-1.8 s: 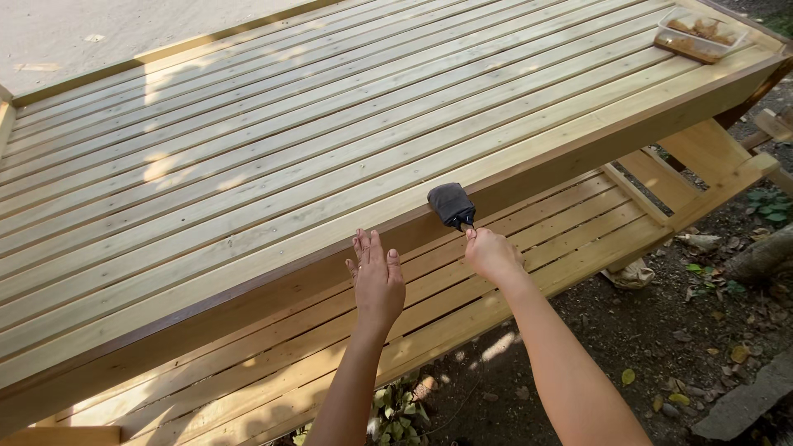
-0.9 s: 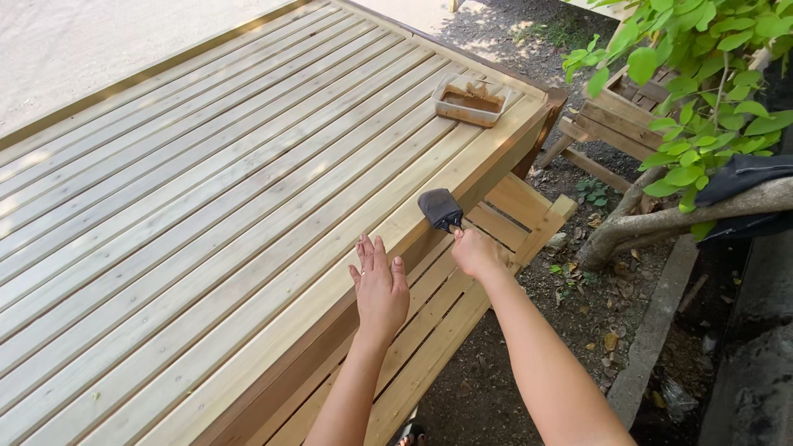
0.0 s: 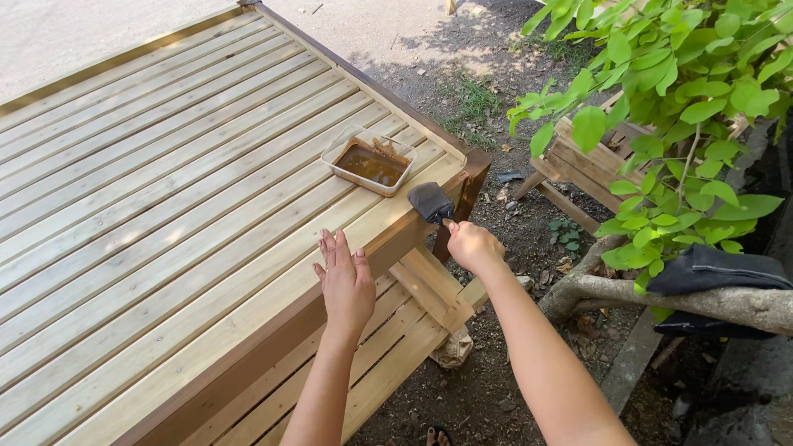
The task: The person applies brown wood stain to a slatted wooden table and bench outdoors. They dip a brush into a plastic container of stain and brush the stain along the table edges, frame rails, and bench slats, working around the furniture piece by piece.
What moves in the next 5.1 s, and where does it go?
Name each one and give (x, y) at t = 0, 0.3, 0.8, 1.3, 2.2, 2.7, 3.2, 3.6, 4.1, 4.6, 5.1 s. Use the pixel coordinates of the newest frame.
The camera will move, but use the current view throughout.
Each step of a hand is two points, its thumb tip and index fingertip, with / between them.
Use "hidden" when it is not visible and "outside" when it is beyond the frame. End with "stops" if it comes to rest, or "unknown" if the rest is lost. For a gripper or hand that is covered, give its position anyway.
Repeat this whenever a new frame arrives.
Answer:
cloth-wrapped black brush with wooden handle: (436, 208) (462, 184) (368, 257) (447, 196) (379, 245) (405, 149) (364, 144) (364, 148) (373, 139) (370, 125) (366, 128)
left hand: (359, 251)/(337, 231) (375, 236)/(351, 217) (336, 228)/(313, 209) (329, 223)/(304, 204) (283, 269)/(253, 254) (296, 273)/(255, 260) (327, 266)/(283, 261) (337, 286)/(291, 283) (342, 294)/(295, 290) (355, 282)/(309, 280) (351, 270)/(309, 273)
right hand: (455, 223)/(459, 235) (479, 198)/(482, 210) (387, 274)/(395, 282) (460, 217)/(474, 216) (395, 268)/(408, 273) (430, 164)/(441, 164) (380, 135)/(394, 126) (379, 137)/(390, 126) (393, 147)/(402, 139) (392, 137)/(400, 128) (386, 131)/(393, 124)

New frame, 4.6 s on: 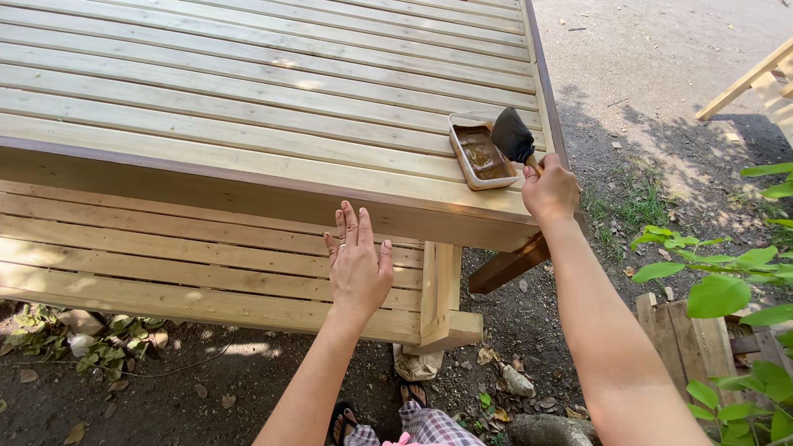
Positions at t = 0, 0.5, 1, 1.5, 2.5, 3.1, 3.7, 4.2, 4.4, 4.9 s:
cloth-wrapped black brush with wooden handle: (518, 144) (513, 144) (513, 145) (545, 153) (417, 234) (428, 231) (473, 246) (529, 271) (523, 279) (503, 268)
left hand: (385, 243)/(357, 209) (392, 234)/(363, 207) (393, 248)/(367, 212) (388, 248)/(362, 210) (385, 258)/(356, 223) (406, 249)/(380, 213) (397, 247)/(371, 212) (398, 246)/(374, 212) (382, 252)/(360, 215) (403, 246)/(396, 203)
right hand: (528, 169)/(541, 168) (527, 160)/(539, 160) (525, 165)/(535, 164) (543, 184)/(543, 191) (441, 253)/(444, 244) (454, 252)/(455, 243) (494, 266)/(498, 258) (542, 296)/(548, 293) (527, 313)/(512, 314) (484, 282)/(477, 282)

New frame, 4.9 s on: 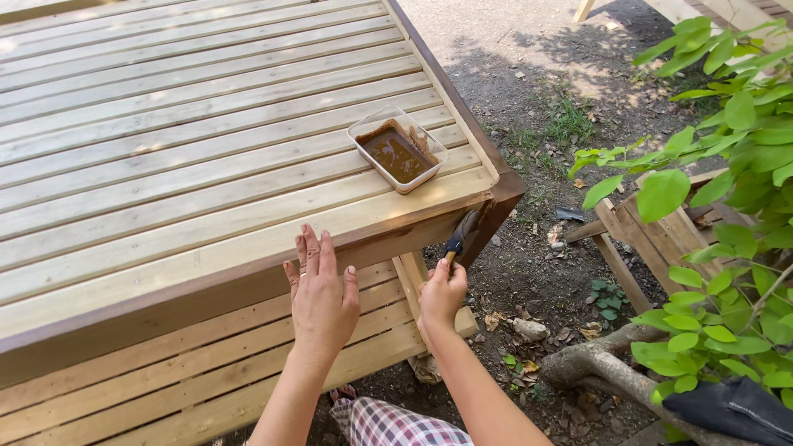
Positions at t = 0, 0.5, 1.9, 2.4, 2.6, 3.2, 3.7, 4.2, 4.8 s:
cloth-wrapped black brush with wooden handle: (457, 240) (464, 244) (448, 271) (457, 281) (468, 275) (481, 256) (487, 251) (491, 257) (472, 287)
left hand: (349, 270)/(321, 231) (350, 242)/(337, 201) (381, 279)/(389, 233) (384, 277)/(391, 234) (372, 274)/(379, 231) (396, 270)/(400, 225) (411, 283)/(417, 238) (401, 273)/(405, 230) (405, 267)/(410, 224)
right hand: (446, 262)/(440, 265) (439, 260)/(425, 270) (427, 289)/(422, 291) (449, 294)/(434, 302) (461, 282)/(449, 294) (475, 271)/(458, 281) (474, 267)/(477, 278) (494, 270)/(490, 286) (476, 296)/(470, 309)

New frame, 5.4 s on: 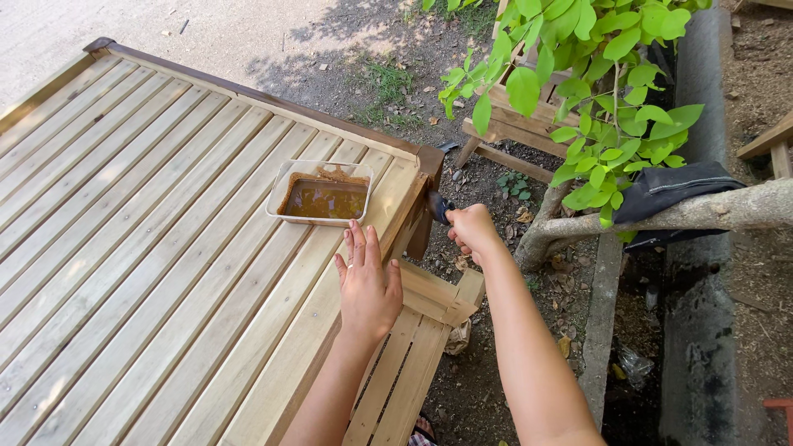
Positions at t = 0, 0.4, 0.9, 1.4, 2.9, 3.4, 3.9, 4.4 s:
cloth-wrapped black brush with wooden handle: (441, 209) (443, 221) (405, 253) (416, 242) (417, 237) (415, 253) (405, 249) (401, 264)
left hand: (393, 261)/(367, 226) (391, 269)/(366, 233) (375, 273)/(347, 238) (382, 271)/(357, 238) (380, 271)/(355, 239) (386, 273)/(363, 243) (377, 269)/(354, 240) (370, 269)/(348, 239)
right hand: (447, 213)/(451, 228) (453, 236)/(446, 242) (399, 280)/(394, 294) (413, 257)/(411, 273) (411, 259)/(409, 276) (418, 268)/(410, 278) (397, 282)/(392, 294) (399, 294)/(400, 310)

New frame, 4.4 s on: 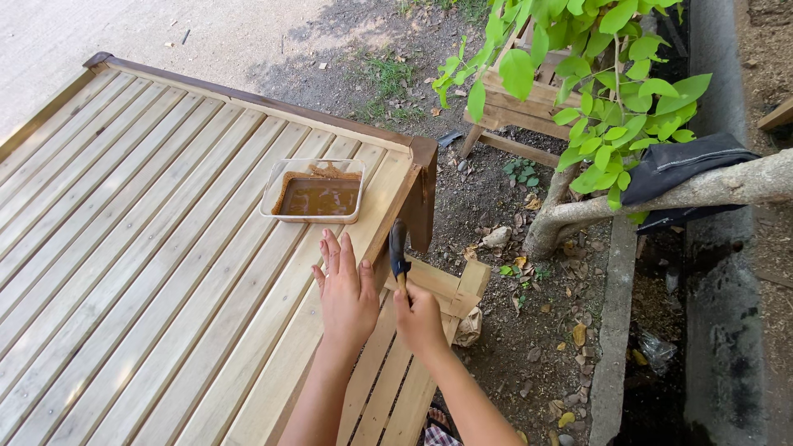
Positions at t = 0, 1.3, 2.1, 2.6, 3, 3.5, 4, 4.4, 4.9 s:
cloth-wrapped black brush with wooden handle: (399, 255) (387, 285) (374, 319) (414, 228) (392, 262) (376, 283) (356, 299) (387, 119) (315, 133)
left hand: (365, 261)/(342, 233) (336, 303)/(311, 273) (351, 301)/(329, 269) (326, 305)/(300, 275) (332, 266)/(306, 240) (333, 282)/(301, 257) (316, 367)/(278, 347) (316, 283)/(275, 268) (302, 228)/(260, 225)
right hand: (398, 286)/(400, 302) (380, 312)/(378, 332) (372, 353)/(369, 363) (407, 243)/(406, 260) (385, 290)/(386, 311) (372, 317)/(377, 335) (378, 326)/(390, 346) (419, 162)/(405, 160) (348, 130)/(332, 108)

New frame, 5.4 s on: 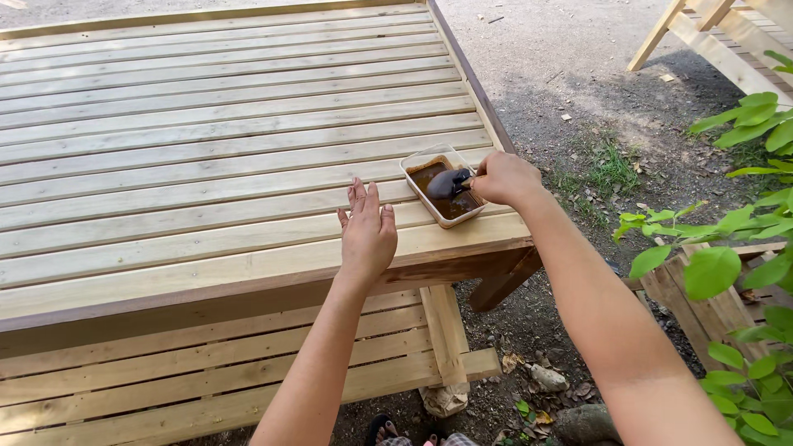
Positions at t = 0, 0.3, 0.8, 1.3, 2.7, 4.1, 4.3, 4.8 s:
cloth-wrapped black brush with wooden handle: (454, 183) (456, 179) (438, 173) (427, 161) (272, 190) (432, 173) (435, 162) (439, 251)
left hand: (387, 208)/(370, 185) (380, 204)/(360, 183) (363, 198)/(336, 179) (320, 224)/(288, 211) (240, 279)/(193, 274) (353, 238)/(325, 223) (352, 242)/(324, 227) (327, 276)/(294, 266)
right hand: (475, 186)/(479, 182) (480, 180)/(489, 184) (457, 171)/(469, 169) (444, 160)/(456, 157) (305, 192)/(312, 210) (457, 183)/(461, 176) (462, 179)/(466, 164) (481, 243)/(456, 247)

